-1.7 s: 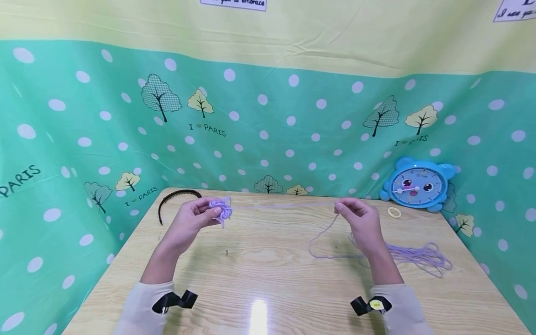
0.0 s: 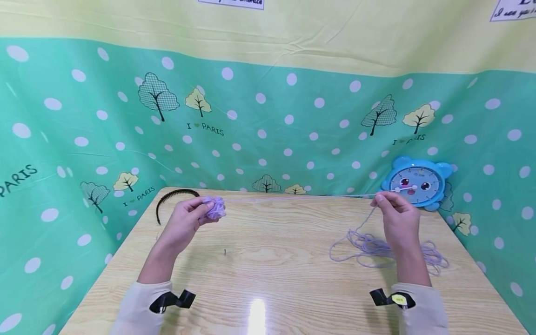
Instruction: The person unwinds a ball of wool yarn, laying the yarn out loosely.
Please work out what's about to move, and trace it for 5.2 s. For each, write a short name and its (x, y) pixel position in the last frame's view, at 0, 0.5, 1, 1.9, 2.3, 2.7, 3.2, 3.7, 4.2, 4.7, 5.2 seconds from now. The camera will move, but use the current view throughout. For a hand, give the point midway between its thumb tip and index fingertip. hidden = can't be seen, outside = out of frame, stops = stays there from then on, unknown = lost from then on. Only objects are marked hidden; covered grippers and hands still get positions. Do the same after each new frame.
ball of purple yarn: (215, 208) (209, 205) (203, 198) (206, 198) (205, 200) (211, 204) (211, 204) (208, 203) stops
left hand: (213, 203) (207, 198) (199, 192) (200, 194) (200, 195) (207, 203) (211, 205) (209, 207) (207, 206) (203, 207) (200, 205)
right hand: (377, 195) (378, 194) (382, 195) (429, 200) (446, 203) (452, 205) (450, 206) (451, 208) (464, 209) (474, 216) (471, 224)

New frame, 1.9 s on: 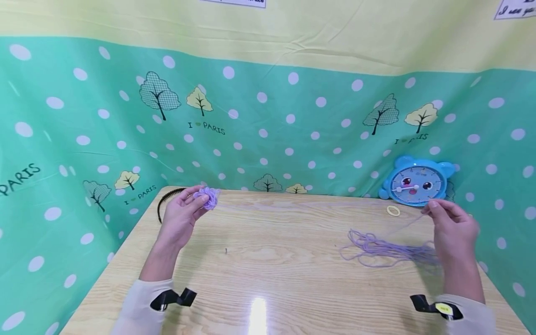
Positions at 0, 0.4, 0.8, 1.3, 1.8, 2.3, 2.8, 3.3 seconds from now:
left hand: (201, 193) (202, 194) (208, 203) (212, 204) (210, 206) (208, 205) (204, 206) (201, 204)
right hand: (431, 200) (449, 203) (454, 205) (452, 206) (454, 208) (467, 209) (476, 216) (473, 224)

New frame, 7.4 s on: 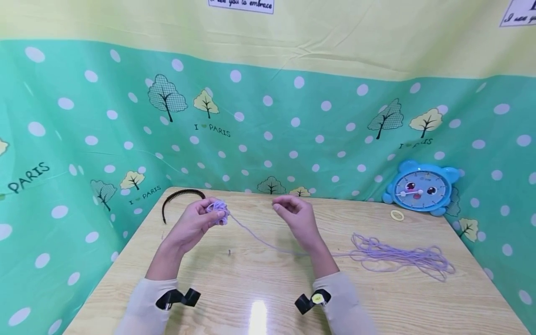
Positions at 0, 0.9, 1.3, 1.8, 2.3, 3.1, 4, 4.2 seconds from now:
right hand: (270, 205) (237, 228) (249, 222) (268, 215) (290, 206) (324, 202) (361, 204) (365, 204)

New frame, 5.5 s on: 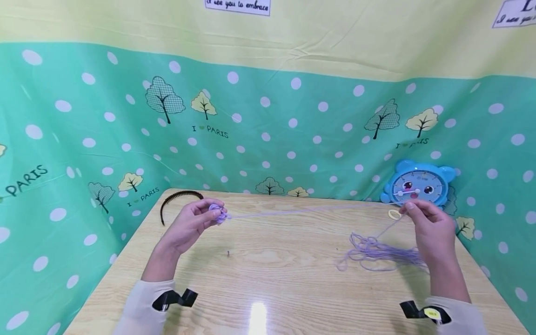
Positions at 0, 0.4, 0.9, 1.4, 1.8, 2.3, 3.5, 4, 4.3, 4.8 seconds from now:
ball of purple yarn: (218, 213) (221, 212) (222, 214) (216, 209) (212, 208) (208, 205) (212, 208) (215, 211) stops
left hand: (216, 211) (220, 212) (218, 214) (216, 208) (212, 208) (205, 204) (208, 206) (212, 208) stops
right hand: (407, 204) (416, 207) (418, 207) (431, 206) (456, 205) (470, 208) (435, 235) (429, 234) (421, 223) (377, 200)

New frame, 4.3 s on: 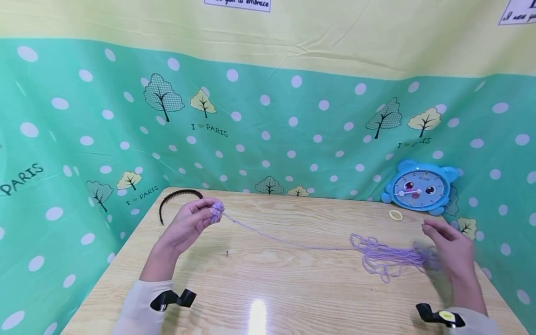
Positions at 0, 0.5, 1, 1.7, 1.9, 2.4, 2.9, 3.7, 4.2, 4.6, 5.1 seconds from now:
left hand: (212, 209) (212, 209) (213, 209) (215, 210) (217, 211) (219, 211) (218, 210) (219, 212) (222, 213) (220, 205) (219, 206)
right hand: (423, 224) (378, 201) (335, 194) (278, 204) (263, 208) (239, 224) (238, 226) (260, 213) (278, 212) (283, 213) (293, 210)

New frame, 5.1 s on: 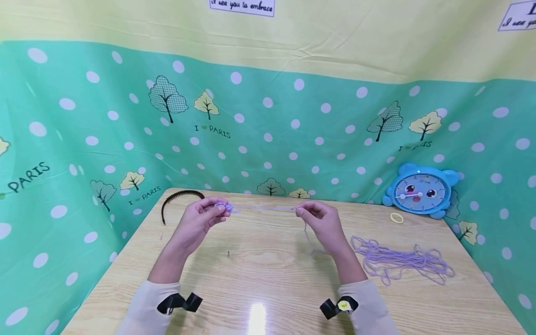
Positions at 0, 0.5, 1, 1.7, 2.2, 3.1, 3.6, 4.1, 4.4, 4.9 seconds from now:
ball of purple yarn: (224, 207) (223, 207) (224, 200) (220, 199) (220, 199) (222, 204) (220, 201) (216, 199) (215, 195) (220, 196)
left hand: (221, 206) (217, 203) (214, 201) (209, 199) (208, 199) (211, 201) (209, 200) (205, 197) (202, 196) (200, 195)
right hand: (294, 211) (305, 209) (319, 207) (341, 203) (355, 202) (393, 207) (414, 209) (436, 213) (449, 217) (460, 226)

